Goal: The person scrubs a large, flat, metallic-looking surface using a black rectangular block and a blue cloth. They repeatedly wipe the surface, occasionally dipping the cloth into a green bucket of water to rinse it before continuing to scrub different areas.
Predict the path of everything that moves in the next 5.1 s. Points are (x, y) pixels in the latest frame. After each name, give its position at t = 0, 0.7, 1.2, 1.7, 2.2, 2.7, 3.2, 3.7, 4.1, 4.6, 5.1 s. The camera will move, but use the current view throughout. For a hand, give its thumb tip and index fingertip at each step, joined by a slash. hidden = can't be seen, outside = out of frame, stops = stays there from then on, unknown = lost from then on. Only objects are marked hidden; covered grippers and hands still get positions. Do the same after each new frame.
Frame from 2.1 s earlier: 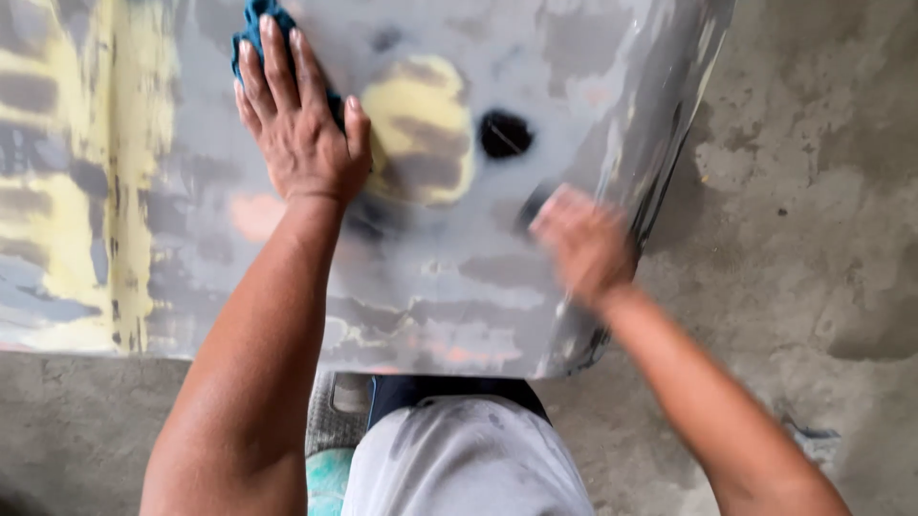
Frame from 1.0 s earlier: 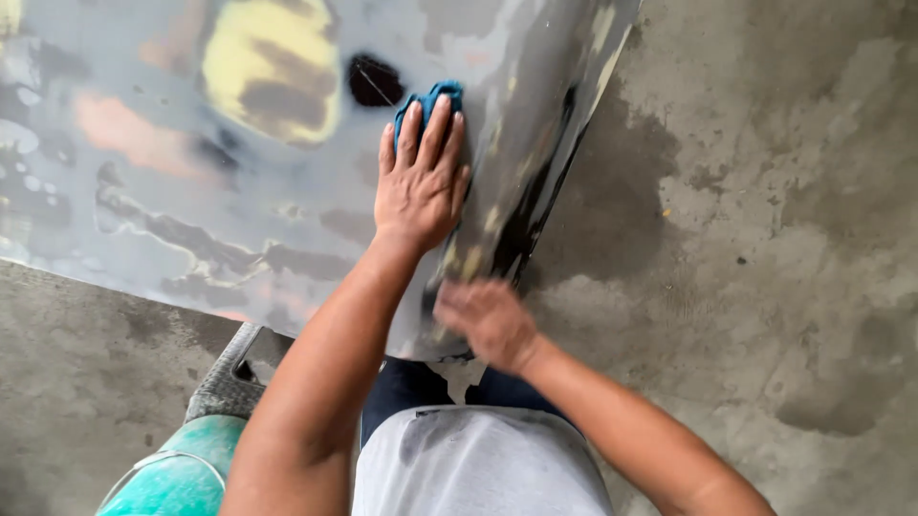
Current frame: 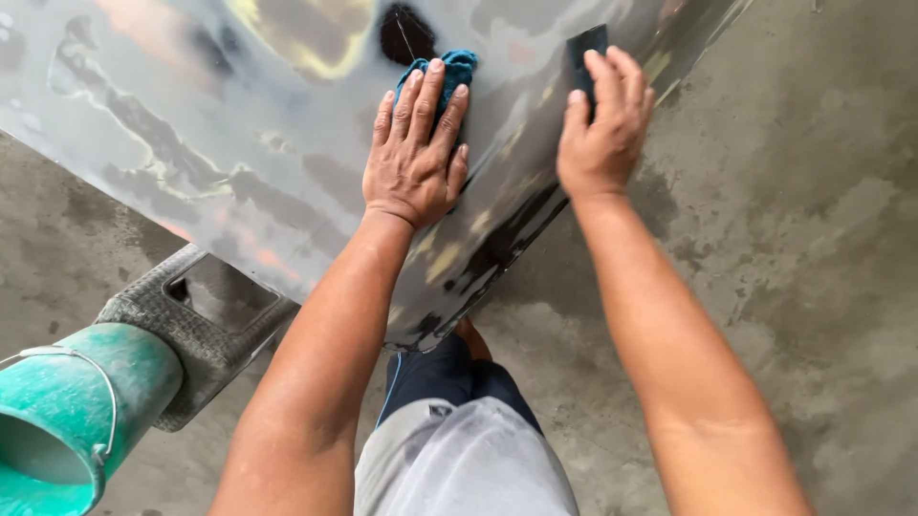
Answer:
blue cloth: (439, 77) (417, 78) (414, 79) outside outside (366, 9) outside outside outside (417, 37) (420, 40)
black rectangular sanding block: (588, 60) (463, 68) outside outside outside outside outside outside outside outside outside
left hand: (463, 153)/(462, 90) (448, 144)/(439, 81) (453, 139)/(433, 74) (578, 7)/outside outside (427, 22)/outside outside outside outside (450, 18)/(387, 35) (456, 11)/(388, 26)
right hand: (571, 101)/(581, 62) (470, 115)/(457, 70) outside outside outside outside outside outside outside outside outside

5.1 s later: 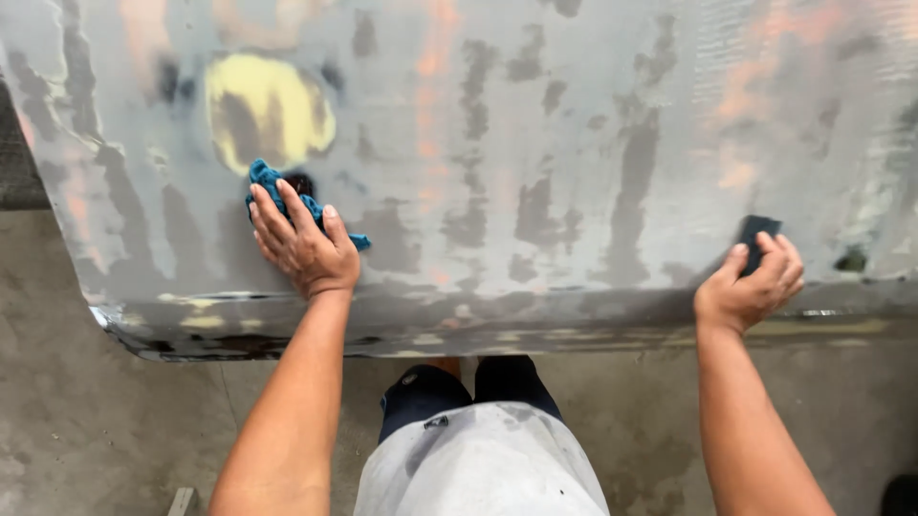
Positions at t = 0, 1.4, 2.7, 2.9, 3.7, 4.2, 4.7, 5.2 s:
blue cloth: (290, 202) (298, 200) (301, 202) (301, 201) (303, 207) (454, 230) (628, 168) (512, 77)
black rectangular sanding block: (757, 241) (794, 234) (724, 293) (620, 290) (543, 311) (627, 248) (908, 154) outside
left hand: (329, 208)/(279, 177) (334, 213)/(278, 183) (336, 208)/(280, 178) (334, 208)/(279, 178) (337, 209)/(281, 179) (485, 254)/(452, 210) (659, 224)/(648, 166) (538, 102)/(511, 55)
right hand: (713, 242)/(729, 232) (750, 237)/(772, 221) (703, 303)/(722, 291) (610, 309)/(628, 293) (557, 333)/(549, 309) (628, 270)/(621, 249) (882, 171)/(915, 149) outside

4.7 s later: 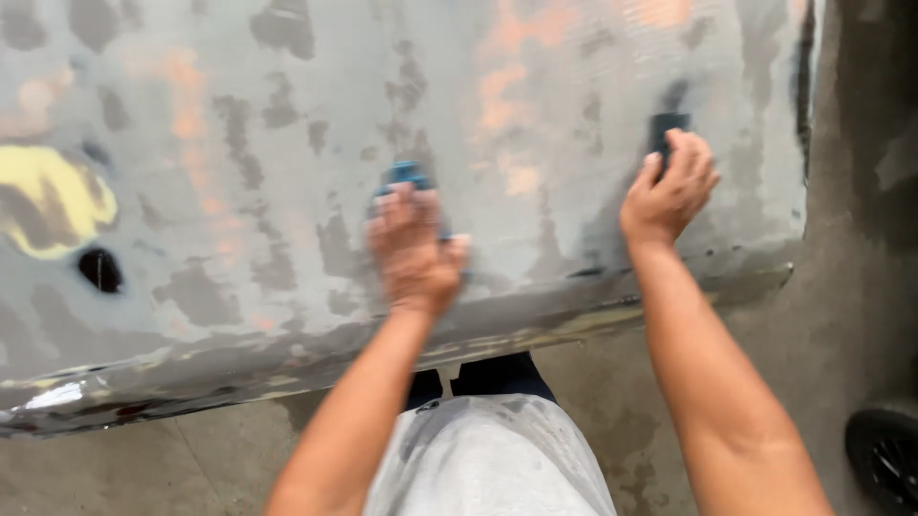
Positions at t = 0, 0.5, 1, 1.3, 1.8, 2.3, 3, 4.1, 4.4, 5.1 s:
blue cloth: (407, 193) (264, 126) (543, 167) (164, 171) (157, 172) (155, 169) (162, 177) (258, 326) (397, 311) (755, 259)
black rectangular sanding block: (668, 139) (736, 123) (727, 123) (698, 76) (296, 207) outside (658, 45) (467, 306) (598, 287) (816, 258)
left hand: (457, 239)/(421, 189) (303, 144)/(256, 105) (545, 222)/(566, 178) (195, 169)/(133, 151) (193, 174)/(125, 155) (194, 173)/(126, 154) (201, 178)/(130, 156) (294, 349)/(264, 314) (425, 344)/(414, 307) (727, 297)/(771, 273)
right hand: (653, 157)/(671, 133) (717, 147)/(736, 118) (710, 146)/(731, 123) (686, 105)/(706, 72) (341, 207)/(304, 199) outside (655, 79)/(653, 49) (473, 334)/(469, 308) (598, 315)/(603, 290) (797, 278)/(828, 254)

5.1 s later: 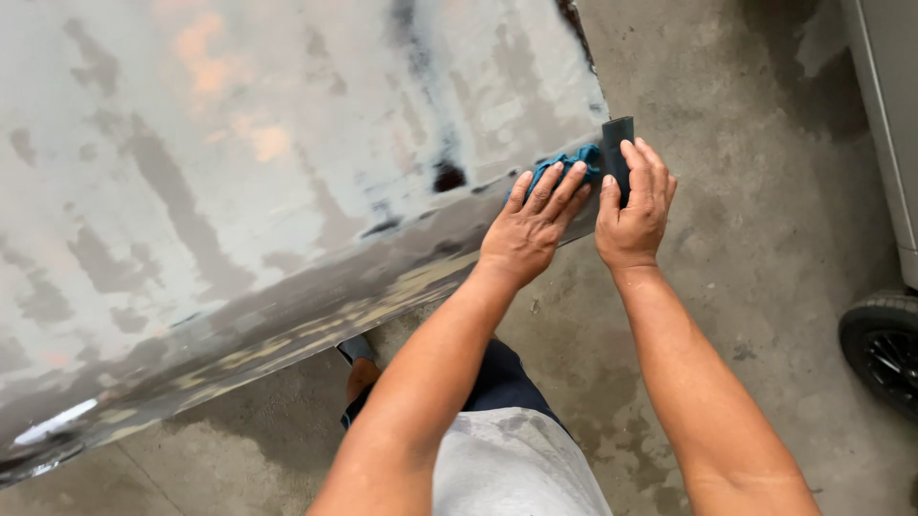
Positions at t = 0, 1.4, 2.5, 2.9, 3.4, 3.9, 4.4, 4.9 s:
blue cloth: (565, 171) (81, 215) (109, 106) (104, 100) (103, 97) (107, 80) outside (361, 104)
black rectangular sanding block: (618, 152) (278, 167) (311, 72) outside outside outside (589, 94) (532, 20)
left hand: (552, 221)/(584, 182) (139, 226)/(64, 187) (174, 114)/(88, 73) (167, 109)/(77, 66) (163, 108)/(74, 66) (172, 86)/(82, 40) outside (384, 169)/(374, 100)
right hand: (609, 180)/(625, 144) (312, 206)/(277, 178) (368, 96)/(314, 78) outside outside outside (581, 117)/(593, 84) (533, 52)/(535, 8)

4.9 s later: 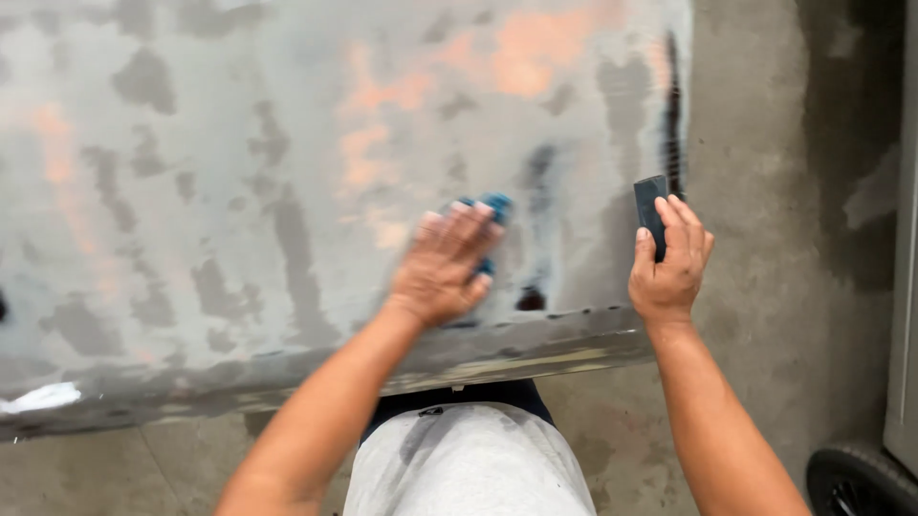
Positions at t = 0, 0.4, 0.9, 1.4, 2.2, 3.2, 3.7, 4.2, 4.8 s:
blue cloth: (480, 222) (161, 297) (152, 303) (157, 304) (326, 317) (275, 314) (112, 312) (117, 307) (116, 304)
black rectangular sanding block: (653, 209) (526, 141) (399, 294) (252, 344) (361, 336) (251, 377) (149, 397) (158, 399) (107, 369)
left hand: (483, 279)/(495, 225) (195, 299)/(137, 275) (196, 313)/(142, 285) (201, 321)/(152, 287) (360, 352)/(333, 307) (260, 406)/(253, 379) (166, 423)/(152, 397) (163, 421)/(143, 398) (109, 397)/(114, 371)
right hand: (644, 232)/(659, 203) (519, 170)/(524, 137) (422, 316)/(393, 299) (285, 368)/(254, 353) (388, 340)/(382, 313) (295, 350)/(270, 303) (137, 345)/(107, 304) (132, 334)/(113, 296) (136, 332)/(115, 293)

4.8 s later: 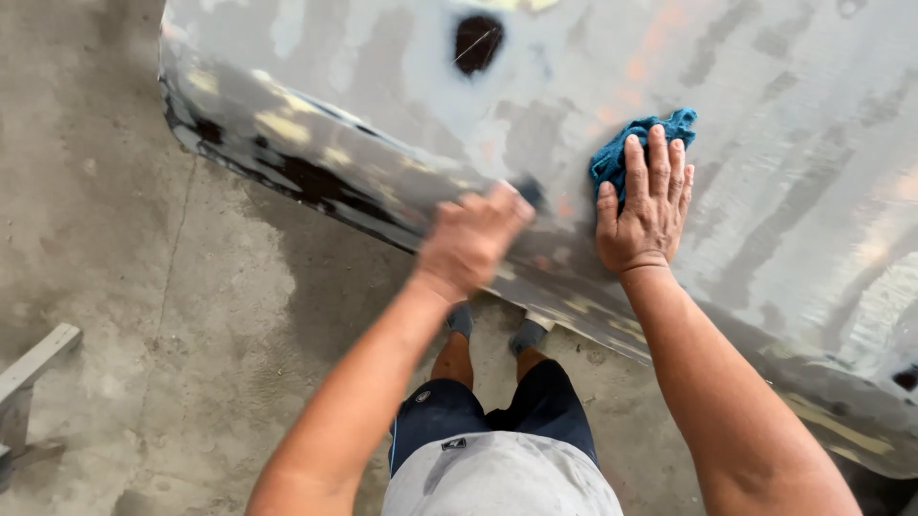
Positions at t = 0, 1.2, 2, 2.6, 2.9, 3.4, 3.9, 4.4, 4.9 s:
blue cloth: (640, 148) (651, 136) (658, 143) (696, 29) outside (779, 199) (789, 129) (793, 117) (797, 113)
black rectangular sanding block: (522, 195) (462, 65) outside outside outside outside (500, 34) outside outside
left hand: (500, 223)/(519, 201) (476, 114)/(473, 63) (471, 33)/outside (353, 20)/outside (343, 34)/outside (356, 34)/outside (490, 81)/(507, 35) outside outside
right hand: (605, 183)/(631, 134) (612, 192)/(635, 133) (612, 194)/(639, 136) (622, 57)/(694, 3) outside (754, 183)/(814, 176) (714, 126)/(793, 105) (720, 126)/(788, 98) (720, 129)/(786, 99)

